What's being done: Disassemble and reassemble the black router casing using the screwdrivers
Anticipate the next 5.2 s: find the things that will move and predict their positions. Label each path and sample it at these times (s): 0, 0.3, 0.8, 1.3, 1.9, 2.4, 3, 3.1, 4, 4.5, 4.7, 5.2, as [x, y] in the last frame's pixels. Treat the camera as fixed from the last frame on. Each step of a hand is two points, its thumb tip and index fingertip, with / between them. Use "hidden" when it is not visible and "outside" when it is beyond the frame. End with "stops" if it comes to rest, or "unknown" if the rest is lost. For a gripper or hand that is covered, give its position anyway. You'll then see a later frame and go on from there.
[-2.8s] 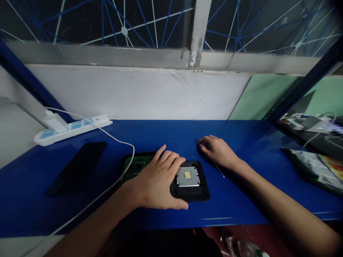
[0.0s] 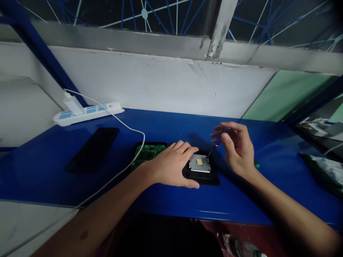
right hand: [224, 135]/[222, 126] [219, 137]/[222, 126] [229, 134]/[222, 124] [224, 135]/[226, 122] [215, 140]/[220, 125] [227, 137]/[223, 125] [227, 136]/[223, 125] [223, 138]/[223, 125] [222, 137]/[224, 125] [225, 136]/[222, 123] [218, 138]/[221, 123] [226, 136]/[224, 124]

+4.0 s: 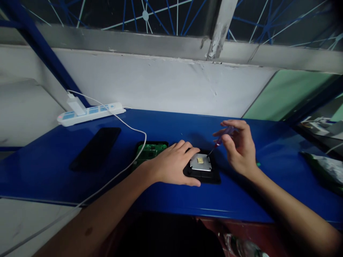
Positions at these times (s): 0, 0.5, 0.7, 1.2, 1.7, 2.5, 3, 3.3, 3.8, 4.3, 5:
left hand: [200, 187]/[201, 152] [200, 186]/[201, 151] [201, 186]/[200, 152] [201, 187]/[200, 152] [201, 186]/[200, 152] [201, 186]/[200, 152] [201, 187]/[200, 152] [201, 187]/[200, 152] [201, 186]/[201, 152] [201, 186]/[200, 151] [200, 194]/[201, 151]
right hand: [222, 136]/[224, 124] [225, 135]/[222, 122] [218, 136]/[221, 122] [226, 135]/[224, 123] [230, 134]/[224, 122] [226, 134]/[224, 121] [227, 133]/[224, 121] [226, 135]/[221, 125] [228, 134]/[226, 121] [226, 133]/[224, 122] [229, 131]/[232, 119]

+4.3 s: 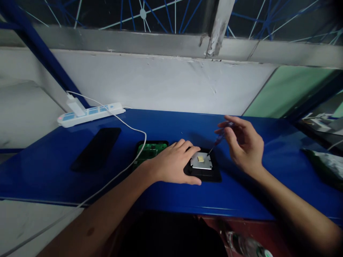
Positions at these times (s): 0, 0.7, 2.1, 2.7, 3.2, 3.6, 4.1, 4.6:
small purple-handled screwdriver: [219, 139] [223, 137] [222, 141] [217, 136] [223, 134] [225, 145] [221, 150] [222, 149]
left hand: [202, 185]/[201, 150] [201, 193]/[202, 150] [201, 191]/[202, 151] [194, 143]/[195, 145] [198, 152]/[202, 148] [203, 165]/[202, 151] [202, 197]/[200, 154] [201, 199]/[201, 155]
right hand: [227, 131]/[225, 120] [230, 129]/[233, 117] [228, 131]/[229, 120] [221, 133]/[230, 125] [225, 133]/[236, 124] [222, 138]/[230, 125] [217, 143]/[221, 132] [221, 141]/[221, 131]

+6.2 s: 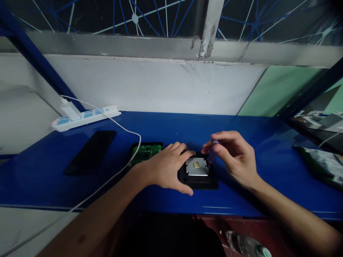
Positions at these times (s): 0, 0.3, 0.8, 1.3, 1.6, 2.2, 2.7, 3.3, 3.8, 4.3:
right hand: [214, 148]/[213, 139] [227, 147]/[217, 144] [218, 147]/[219, 143] [216, 146]/[221, 142] [229, 140]/[221, 140] [225, 140]/[217, 137] [220, 139]/[216, 133] [219, 142]/[216, 133] [218, 145]/[216, 136] [217, 149]/[216, 144]

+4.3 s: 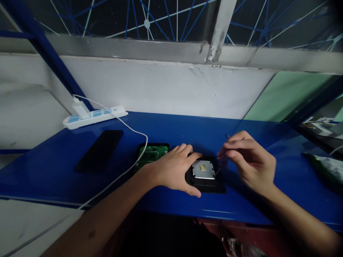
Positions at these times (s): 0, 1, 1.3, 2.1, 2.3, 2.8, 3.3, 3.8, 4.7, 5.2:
small purple-handled screwdriver: [223, 160] [232, 146] [230, 149] [228, 152] [228, 151] [222, 139] [221, 135] [217, 138] [201, 151] [202, 153]
left hand: [202, 200]/[202, 157] [200, 198]/[202, 156] [200, 199]/[202, 157] [200, 198]/[202, 157] [201, 199]/[202, 157] [207, 168]/[197, 147] [206, 165]/[203, 147] [205, 175]/[198, 152] [203, 200]/[197, 160] [203, 200]/[198, 161]
right hand: [226, 152]/[226, 146] [243, 138]/[238, 126] [238, 140]/[232, 132] [236, 144]/[230, 134] [238, 143]/[231, 134] [235, 135]/[234, 127] [236, 131]/[234, 124] [223, 130]/[225, 119] [207, 147]/[210, 136] [207, 149]/[211, 136]

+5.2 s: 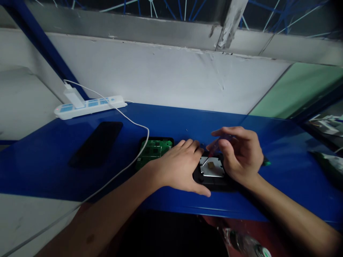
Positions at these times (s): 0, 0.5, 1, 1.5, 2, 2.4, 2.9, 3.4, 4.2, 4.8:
small purple-handled screwdriver: [214, 148] [215, 149] [216, 148] [214, 147] [215, 146] [217, 149] [219, 149] [221, 151] [223, 148] [221, 146]
right hand: [220, 144]/[227, 130] [219, 144]/[225, 130] [218, 144]/[224, 131] [214, 146]/[219, 133] [219, 143]/[213, 130] [219, 148]/[219, 137] [219, 150]/[222, 141] [221, 147]/[225, 137] [220, 152]/[219, 139] [218, 150]/[222, 135]

